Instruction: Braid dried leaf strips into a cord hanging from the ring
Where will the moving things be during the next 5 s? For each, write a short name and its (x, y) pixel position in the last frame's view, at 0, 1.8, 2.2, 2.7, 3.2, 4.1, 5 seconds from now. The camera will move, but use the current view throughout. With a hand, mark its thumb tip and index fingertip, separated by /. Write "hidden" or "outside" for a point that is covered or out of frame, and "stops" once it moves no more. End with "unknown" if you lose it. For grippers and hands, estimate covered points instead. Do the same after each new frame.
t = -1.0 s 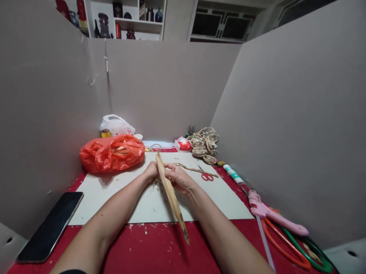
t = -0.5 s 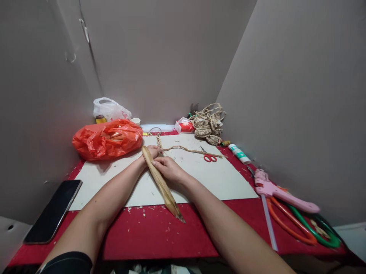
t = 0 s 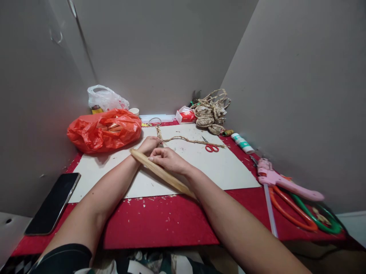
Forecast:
wide dried leaf: (163, 174) hidden (136, 156) (131, 150) (171, 176) (162, 181) (174, 159)
right hand: (150, 158)/(154, 161) (77, 165)/(70, 165) (94, 166)/(99, 167) (108, 139)/(103, 133) (164, 148)/(167, 148) (163, 149)/(164, 145) (165, 126)/(167, 123)

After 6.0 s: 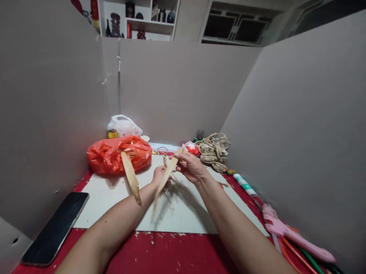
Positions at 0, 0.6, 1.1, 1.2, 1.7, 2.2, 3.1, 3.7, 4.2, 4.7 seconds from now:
braided leaf cord: (165, 161) (171, 163) (173, 162) (173, 161) (172, 161) stops
long tapered leaf strip: (164, 180) (166, 209) (167, 209) (171, 210) (167, 211) (174, 214) (174, 224) (190, 201) (174, 219) (175, 218)
right hand: (173, 155)/(175, 155) (172, 181)/(178, 184) (173, 181)/(176, 176) (175, 183)/(177, 177) (174, 181)/(175, 180) (177, 179)/(180, 182) (175, 182)/(174, 187) (212, 160)/(215, 164) (187, 178)/(190, 183) (174, 182)/(179, 188)

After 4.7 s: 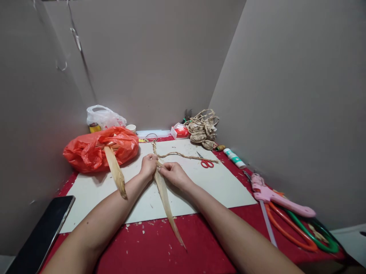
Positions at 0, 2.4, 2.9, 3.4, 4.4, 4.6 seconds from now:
long tapered leaf strip: (166, 204) (104, 184) stops
thin leaf strip: hidden (162, 149) (181, 165) (187, 169) (183, 166) (180, 166)
right hand: (160, 171)/(166, 175) (150, 141)/(149, 150) (165, 152)/(167, 157) (184, 151)/(183, 153) (167, 153)/(169, 153) (162, 158)/(163, 155)

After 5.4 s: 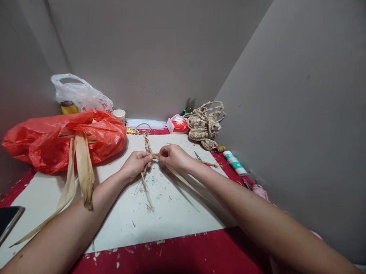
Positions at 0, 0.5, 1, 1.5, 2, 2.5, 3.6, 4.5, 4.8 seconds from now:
thin leaf strip: (178, 176) (171, 182) (173, 184) (167, 191) (175, 180) (175, 180) (178, 184) (177, 178) (183, 182)
left hand: (157, 157)/(154, 163) (156, 156)/(152, 162) (155, 157)/(153, 160) (154, 155)/(151, 160) (154, 155)/(154, 158) (154, 154)/(153, 159) (147, 156)/(145, 165) (151, 155)/(148, 157) (150, 154)/(147, 156)
right hand: (161, 159)/(160, 161) (154, 157)/(153, 160) (157, 158)/(155, 159) (153, 153)/(153, 160) (150, 157)/(153, 163) (149, 155)/(154, 160) (151, 157)/(153, 162) (157, 162)/(159, 163) (180, 139)/(181, 140)

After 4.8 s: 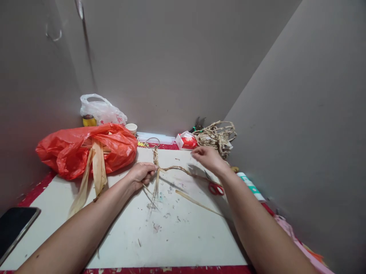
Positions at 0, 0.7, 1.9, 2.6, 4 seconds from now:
thin leaf strip: (193, 201) (184, 206) (176, 211) (160, 202) (152, 201)
right hand: (190, 155)/(191, 157) (158, 174)/(162, 180) (159, 170)/(165, 173) (162, 172)/(163, 178) (156, 170)/(162, 176)

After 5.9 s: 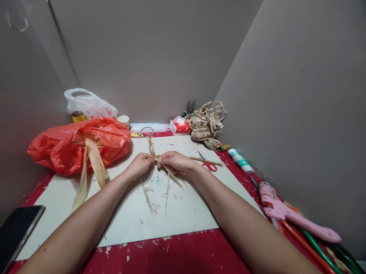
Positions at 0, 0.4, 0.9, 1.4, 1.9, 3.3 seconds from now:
thin leaf strip: (146, 194) (152, 181) (153, 182) (148, 185) (145, 180) (179, 172)
right hand: (158, 163)/(160, 167) (160, 163)/(161, 169) (158, 160)/(158, 167) (154, 172)/(157, 177) (153, 158)/(158, 167) (166, 150)/(169, 152)

